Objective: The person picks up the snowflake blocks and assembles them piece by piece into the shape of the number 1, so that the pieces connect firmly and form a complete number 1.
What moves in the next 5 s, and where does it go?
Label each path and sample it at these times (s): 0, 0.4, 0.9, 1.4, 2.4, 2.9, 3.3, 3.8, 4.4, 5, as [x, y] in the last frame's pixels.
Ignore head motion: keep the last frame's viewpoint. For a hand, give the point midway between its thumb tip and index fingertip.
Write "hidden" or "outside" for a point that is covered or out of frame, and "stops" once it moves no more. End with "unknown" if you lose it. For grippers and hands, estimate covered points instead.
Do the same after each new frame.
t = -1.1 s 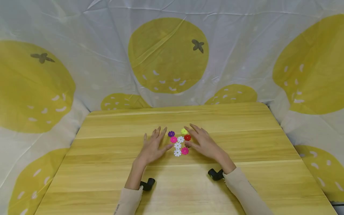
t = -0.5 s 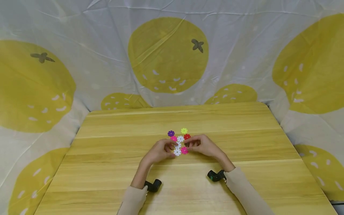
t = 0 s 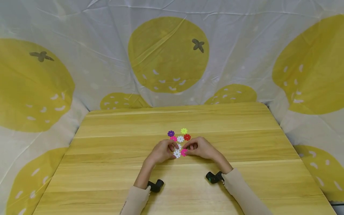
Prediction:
white snowflake block: [177, 153] [176, 152] [177, 154] [179, 147] [177, 142] [177, 142] [177, 143] [178, 140] [176, 142] [173, 139]
pink snowflake block: [184, 152] [185, 150] [186, 150] [186, 148] [185, 142] [184, 142] [183, 143] [183, 139] [182, 141] [179, 140]
left hand: [173, 155] [173, 153] [172, 153] [174, 146] [173, 142] [173, 142] [174, 143] [174, 140] [177, 142] [172, 138]
right hand: [180, 152] [181, 151] [182, 151] [182, 145] [182, 142] [181, 141] [180, 141] [181, 138] [180, 139] [184, 145]

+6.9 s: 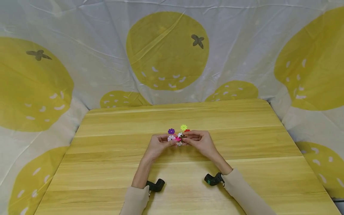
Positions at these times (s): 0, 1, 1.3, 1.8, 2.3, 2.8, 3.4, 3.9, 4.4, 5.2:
white snowflake block: [171, 139] [160, 142] [160, 142] [161, 143] [163, 144] [162, 141] [163, 143] [163, 143] hidden hidden
pink snowflake block: [178, 140] [163, 141] [163, 142] [166, 144] [168, 142] [167, 140] [168, 141] [168, 141] [167, 141] [162, 142]
brown snowflake block: [183, 137] [168, 138] [168, 139] [172, 142] [174, 140] [173, 140] [174, 141] [174, 141] [171, 141] [167, 141]
white snowflake block: [180, 143] [180, 143] [179, 142] [182, 145] [180, 139] [179, 139] [180, 140] [179, 141] [178, 140] [173, 140]
right hand: [180, 138] [177, 142] [175, 143] [180, 145] [178, 138] [176, 138] [176, 140] [175, 139] [176, 138] [184, 134]

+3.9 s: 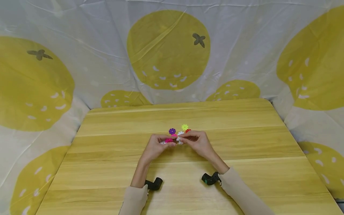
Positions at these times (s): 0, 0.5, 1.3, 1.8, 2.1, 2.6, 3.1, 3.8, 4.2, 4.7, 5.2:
brown snowflake block: [175, 141] [172, 141] [168, 141] [168, 141] [168, 141] [168, 141] [169, 141] [169, 141] [165, 141] [160, 141] [160, 141]
white snowflake block: [180, 140] [179, 140] [173, 140] [174, 140] [174, 140] [174, 140] [176, 141] [175, 140] [170, 139] [165, 140] [165, 140]
red snowflake block: [188, 131] [188, 131] [188, 132] [191, 139] [184, 138] [180, 139] [180, 140] [180, 138] [176, 139] [171, 139] [170, 139]
right hand: [176, 139] [177, 138] [184, 133] [188, 138] [182, 137] [177, 138] [177, 139] [177, 136] [175, 137] [177, 136] [180, 140]

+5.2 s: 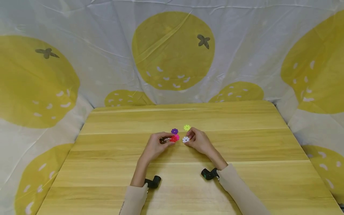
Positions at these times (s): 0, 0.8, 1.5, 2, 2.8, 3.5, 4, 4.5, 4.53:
white snowflake block: [168, 140] [168, 139] [169, 140] [169, 141] [163, 141] [158, 140] stops
red snowflake block: [173, 139] [173, 139] [175, 139] [174, 141] [168, 138] [163, 138] [163, 139] [165, 140] [165, 140]
white snowflake block: [186, 140] [180, 139] [180, 139] [179, 140] [174, 138] [169, 137] [169, 139] stops
right hand: [182, 140] [177, 138] [176, 139] [175, 138] [176, 135] [172, 138] [174, 143] [176, 139] [176, 139]

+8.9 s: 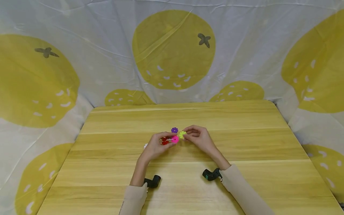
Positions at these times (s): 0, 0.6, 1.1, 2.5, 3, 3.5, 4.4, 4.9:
white snowflake block: [146, 146] [145, 146] [146, 148] [140, 148] [137, 148] [136, 148] [138, 149] [139, 149]
red snowflake block: [164, 141] [164, 141] [164, 141] hidden [158, 139] [157, 140] hidden hidden
pink snowflake block: [175, 140] [174, 140] [175, 139] [169, 137] [165, 136] [164, 137] [169, 140] [169, 140]
yellow snowflake block: [182, 135] [180, 137] [180, 137] [174, 136] [171, 136] [170, 136] [174, 139] [175, 140]
purple snowflake block: [175, 130] [175, 130] [175, 130] [175, 130] [175, 130] [174, 131] [184, 138] [182, 138]
left hand: [173, 140] [173, 140] [174, 140] [171, 137] [168, 136] [167, 136] [171, 140] [172, 140]
right hand: [180, 134] [178, 136] [178, 137] [177, 131] [171, 131] [171, 131] [179, 136] [178, 137]

